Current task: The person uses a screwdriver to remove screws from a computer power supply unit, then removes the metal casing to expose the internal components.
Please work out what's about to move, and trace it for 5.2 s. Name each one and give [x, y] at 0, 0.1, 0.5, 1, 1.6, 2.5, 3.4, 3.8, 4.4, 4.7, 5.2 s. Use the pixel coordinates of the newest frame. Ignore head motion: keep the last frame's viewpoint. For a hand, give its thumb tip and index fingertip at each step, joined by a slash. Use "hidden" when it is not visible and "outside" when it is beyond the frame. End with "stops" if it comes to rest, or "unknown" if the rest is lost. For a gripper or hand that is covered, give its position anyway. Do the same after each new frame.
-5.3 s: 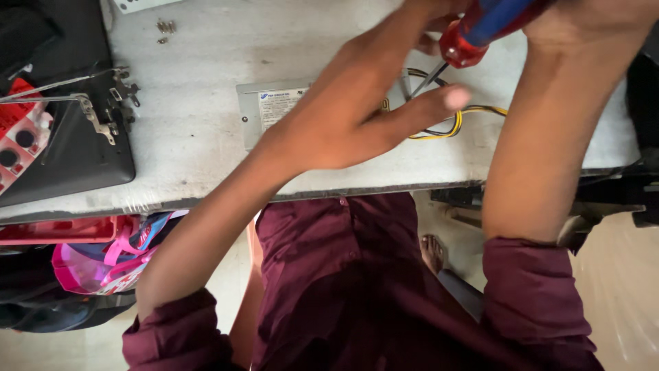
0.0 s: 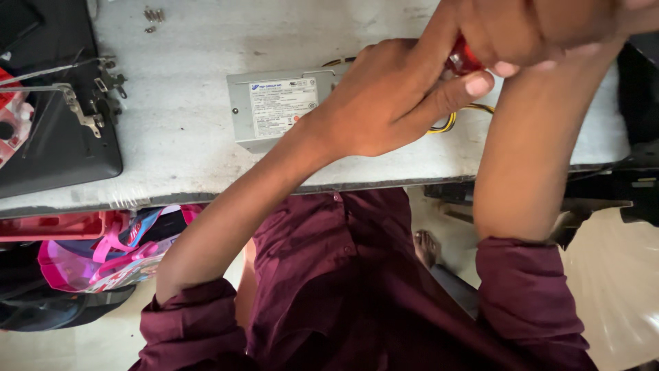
screwdriver with blue and red handle: [465, 56] [459, 55] [465, 68] [468, 55] [467, 53] [469, 60] [461, 74] [473, 53] [465, 58] [466, 72] [489, 63]
left hand: [470, 80]/[465, 10] [465, 77]/[461, 12] [477, 92]/[459, 11] [465, 82]/[444, 37] [467, 74]/[461, 53] [481, 82]/[463, 67] [483, 94]/[484, 72] [483, 78]/[486, 41] [482, 85]/[458, 66] [463, 108]/[459, 65] [379, 97]/[411, 81]

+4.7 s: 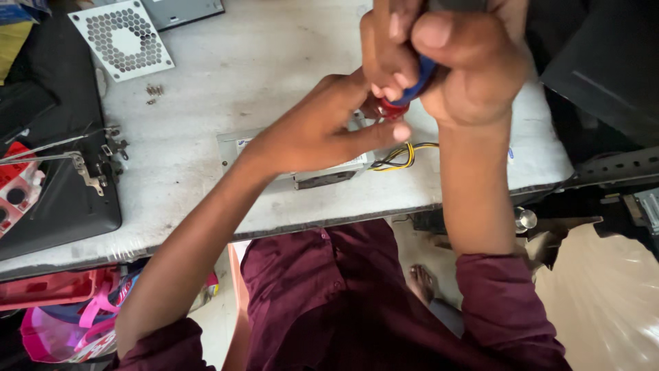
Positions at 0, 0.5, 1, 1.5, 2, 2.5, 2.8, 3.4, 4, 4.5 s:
screwdriver with blue and red handle: [393, 105] [400, 95] [415, 78] [439, 149] [418, 159] [418, 160] [419, 159] [418, 159] [413, 140] [247, 106]
left hand: [403, 133]/[397, 103] [344, 135]/[368, 120] [359, 134]/[352, 123] [135, 102]/[145, 94] [141, 105]/[141, 88] [131, 104]/[141, 93] [136, 117]/[127, 114] [136, 110]/[133, 116] [140, 106]/[131, 112] [139, 103]/[132, 111]
right hand: [431, 25]/[407, 37] [466, 4]/[432, 29] outside/[499, 22] [544, 75]/[517, 89] [497, 107]/[477, 118] [498, 108]/[479, 118] [499, 107]/[479, 118] [496, 107]/[476, 120] [548, 62]/[509, 75] outside/[295, 34]

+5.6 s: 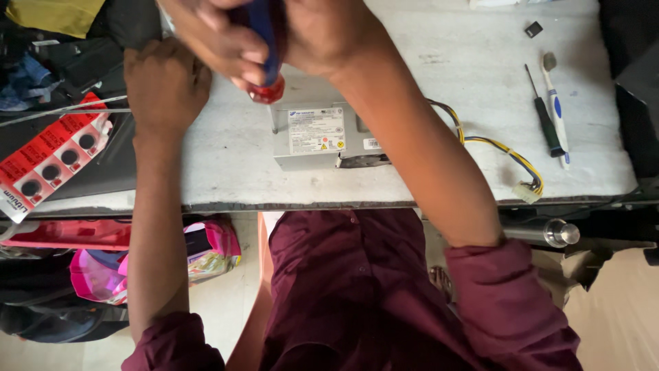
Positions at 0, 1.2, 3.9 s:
screwdriver with blue and red handle: [266, 87] [250, 77] [251, 84]
left hand: [202, 66]/[195, 66] [274, 84]/[277, 78] [286, 85]/[280, 85]
right hand: outside/[254, 37] [204, 6]/[224, 42] outside/[209, 28]

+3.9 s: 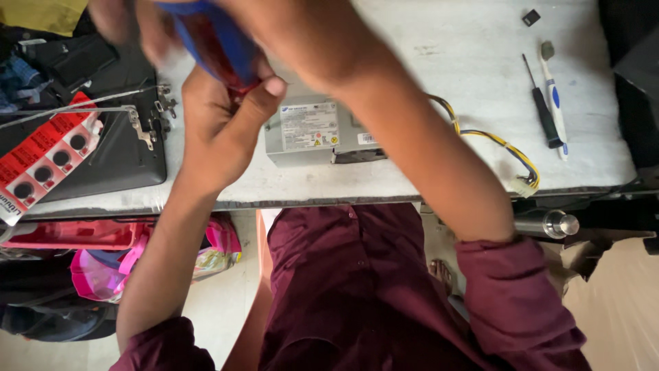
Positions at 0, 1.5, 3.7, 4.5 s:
screwdriver with blue and red handle: [241, 85] hidden [240, 92] [234, 108]
left hand: [277, 84]/[271, 84] [254, 88]/[241, 65] [270, 94]/[265, 97] [277, 106]/[271, 103]
right hand: outside/[194, 28] outside/[150, 13] outside/[194, 42] [110, 63]/[163, 96]

